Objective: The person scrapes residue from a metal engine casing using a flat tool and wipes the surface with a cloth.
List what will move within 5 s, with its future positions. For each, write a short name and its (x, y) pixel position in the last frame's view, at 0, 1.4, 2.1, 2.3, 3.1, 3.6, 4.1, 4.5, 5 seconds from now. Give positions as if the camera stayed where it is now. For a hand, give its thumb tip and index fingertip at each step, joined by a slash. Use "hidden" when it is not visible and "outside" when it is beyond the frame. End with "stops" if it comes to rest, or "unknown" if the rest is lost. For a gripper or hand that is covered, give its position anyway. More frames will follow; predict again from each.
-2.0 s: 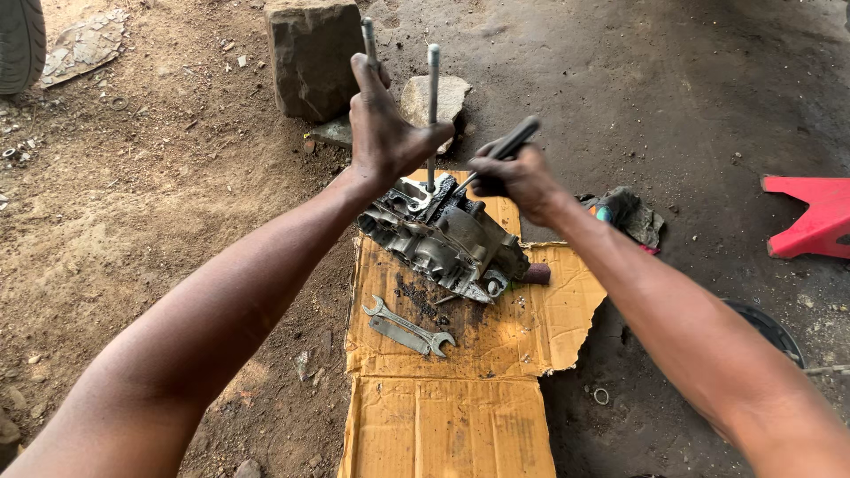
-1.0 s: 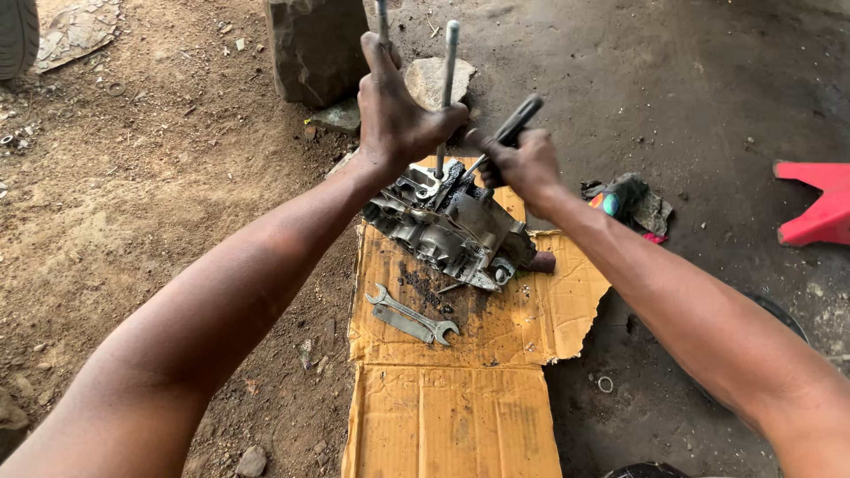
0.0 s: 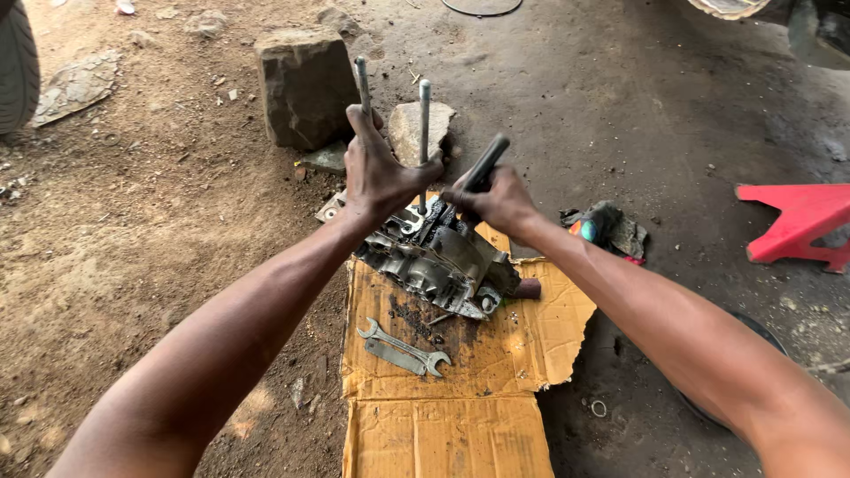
black-handled flat screwdriver: (475, 177) (471, 172) (474, 180) (471, 179) (469, 173) (458, 180) stops
left hand: (434, 156)/(376, 123) (442, 159)/(384, 120) (441, 158)/(384, 120) (443, 157)/(385, 121) (445, 158)/(385, 120) (441, 158)/(389, 121) (446, 153)/(388, 116) (458, 154)/(390, 117) (445, 152)/(387, 113)
right hand: (450, 195)/(464, 195) (447, 212)/(467, 213) (457, 213)/(456, 210) (459, 210)/(457, 207) (453, 200)/(456, 202) (454, 198)/(454, 201) (457, 203)/(449, 202) (449, 201)/(446, 204) (457, 196)/(446, 195)

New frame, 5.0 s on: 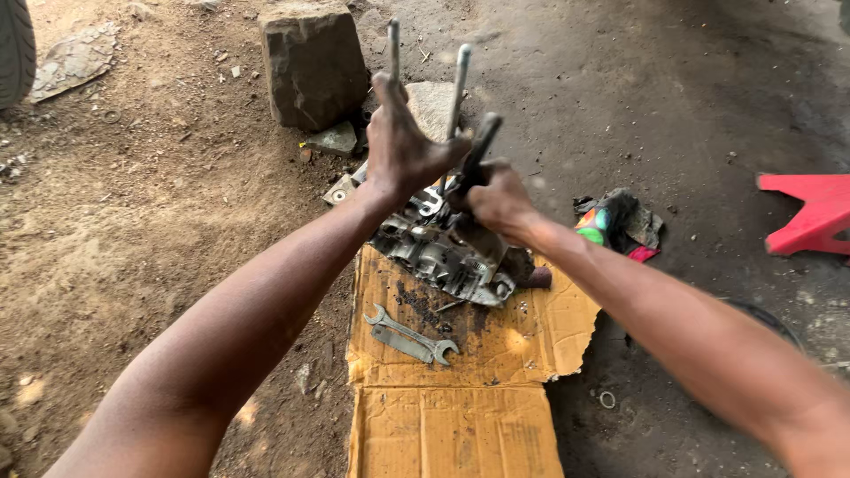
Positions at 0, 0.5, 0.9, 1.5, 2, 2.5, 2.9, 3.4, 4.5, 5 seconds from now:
black-handled flat screwdriver: (473, 159) (481, 156) (476, 152) (477, 158) (471, 157) (496, 143) (495, 144) (492, 145) (501, 136) (481, 138)
right hand: (471, 177)/(460, 176) (472, 166)/(463, 175) (463, 172)/(460, 183) (467, 182)/(456, 183) (470, 184)/(463, 184) (486, 174)/(484, 172) (485, 166)/(479, 170) (480, 169)/(476, 172) (495, 163)/(486, 162) (459, 164)/(470, 172)

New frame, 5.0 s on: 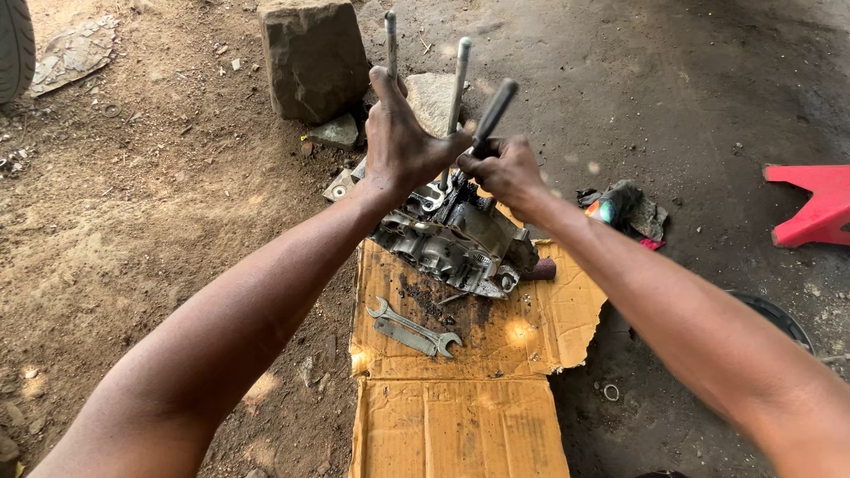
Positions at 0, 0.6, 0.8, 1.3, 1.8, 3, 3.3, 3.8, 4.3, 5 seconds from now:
black-handled flat screwdriver: (483, 133) (483, 129) (492, 132) (481, 143) (495, 128) (511, 136) (499, 143) (500, 135) (496, 134) (519, 142)
right hand: (461, 159)/(473, 167) (483, 159)/(473, 162) (484, 156)/(480, 160) (473, 170)/(470, 169) (491, 152)/(483, 155) (491, 163)/(489, 171) (490, 174)/(490, 168) (497, 164)/(496, 158) (490, 166)/(489, 168) (507, 170)/(504, 166)

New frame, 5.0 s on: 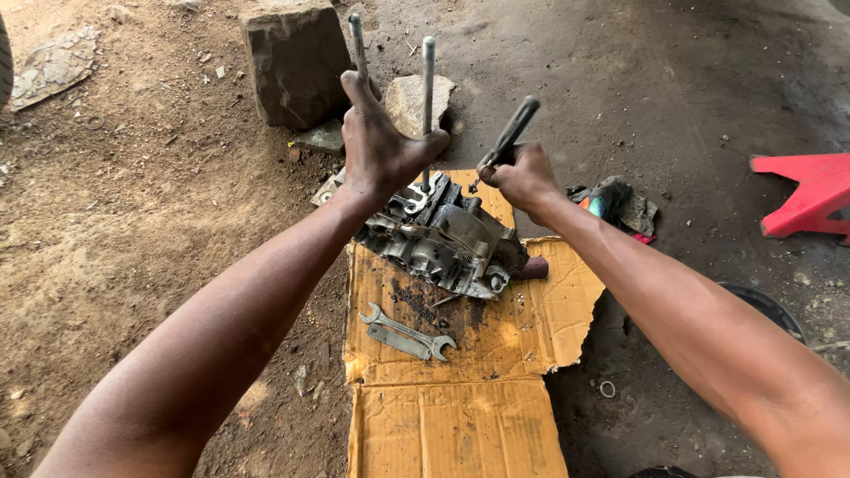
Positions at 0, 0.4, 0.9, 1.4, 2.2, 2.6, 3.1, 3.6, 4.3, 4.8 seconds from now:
black-handled flat screwdriver: (503, 143) (486, 152) (499, 162) (493, 149) (481, 157) (483, 150) (481, 155) (514, 119) (487, 148) (503, 136)
left hand: (433, 127)/(375, 89) (432, 128)/(376, 91) (431, 131)/(376, 92) (429, 131)/(375, 94) (430, 143)/(370, 95) (429, 139)/(372, 93) (432, 137)/(373, 92) (435, 147)/(373, 102) (439, 142)/(367, 92) (430, 141)/(369, 95)
right hand: (492, 172)/(489, 167) (473, 186)/(475, 189) (482, 164)/(482, 168) (498, 86)/(487, 116) (486, 95)/(480, 122) (484, 86)/(478, 117) (485, 83)/(474, 115) (510, 76)/(500, 104) (485, 90)/(474, 116) (511, 78)/(502, 110)

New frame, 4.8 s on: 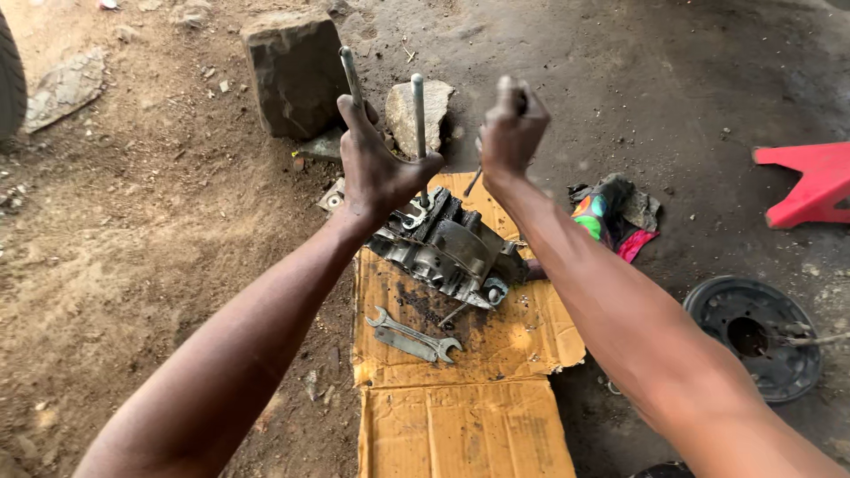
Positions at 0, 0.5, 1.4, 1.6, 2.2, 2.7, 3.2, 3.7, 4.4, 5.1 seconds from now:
black-handled flat screwdriver: (499, 142) (511, 203) (525, 180) (508, 211) (504, 205) (503, 203) (516, 200) (497, 213) (498, 225) (497, 211)
left hand: (428, 149)/(367, 107) (411, 143)/(355, 102) (411, 142)/(355, 102) (414, 144)/(355, 100) (432, 148)/(368, 106) (432, 148)/(369, 108) (419, 139)/(357, 104) (406, 145)/(341, 96) (407, 141)/(343, 96) (400, 133)/(334, 96)
right hand: (505, 85)/(498, 116) (499, 184)/(495, 190) (510, 186)/(516, 185) (493, 208)/(500, 204) (495, 200)/(506, 191) (494, 199)/(504, 191) (494, 201)/(499, 199) (482, 228)/(484, 221) (481, 216)/(468, 213) (488, 210)/(473, 207)

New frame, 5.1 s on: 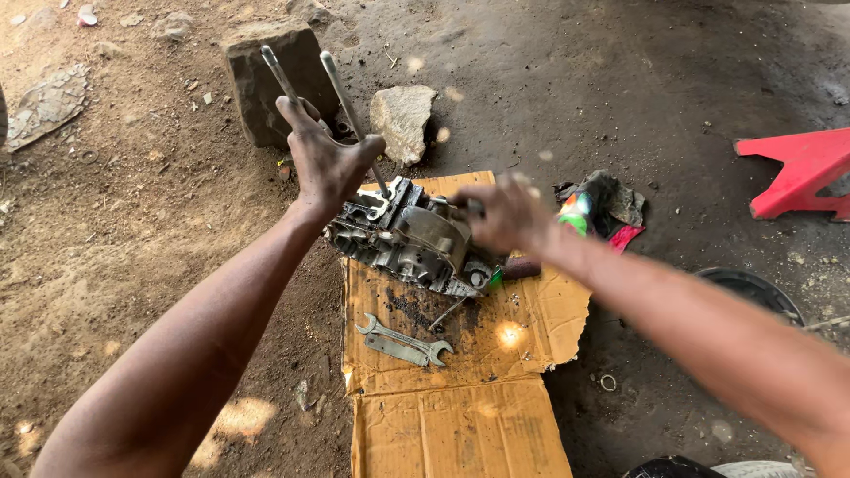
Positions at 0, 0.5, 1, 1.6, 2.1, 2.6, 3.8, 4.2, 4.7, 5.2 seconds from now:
black-handled flat screwdriver: (474, 206) (478, 208) (471, 201) (474, 209) (478, 216) (467, 208) (474, 217) (477, 220) (505, 191) (584, 209)
left hand: (372, 134)/(304, 101) (381, 138)/(316, 102) (388, 138)/(324, 98) (385, 132)/(323, 94) (385, 137)/(323, 100) (373, 135)/(308, 101) (379, 140)/(317, 102) (385, 137)/(319, 98) (380, 139)/(318, 100) (390, 140)/(335, 100)
right hand: (465, 205)/(450, 203) (460, 199)/(454, 196) (474, 206)/(461, 203) (467, 216)/(449, 193) (461, 206)/(455, 199) (451, 212)/(440, 201) (479, 220)/(442, 213) (477, 223)/(443, 212) (491, 196)/(486, 190) (567, 219)/(590, 217)

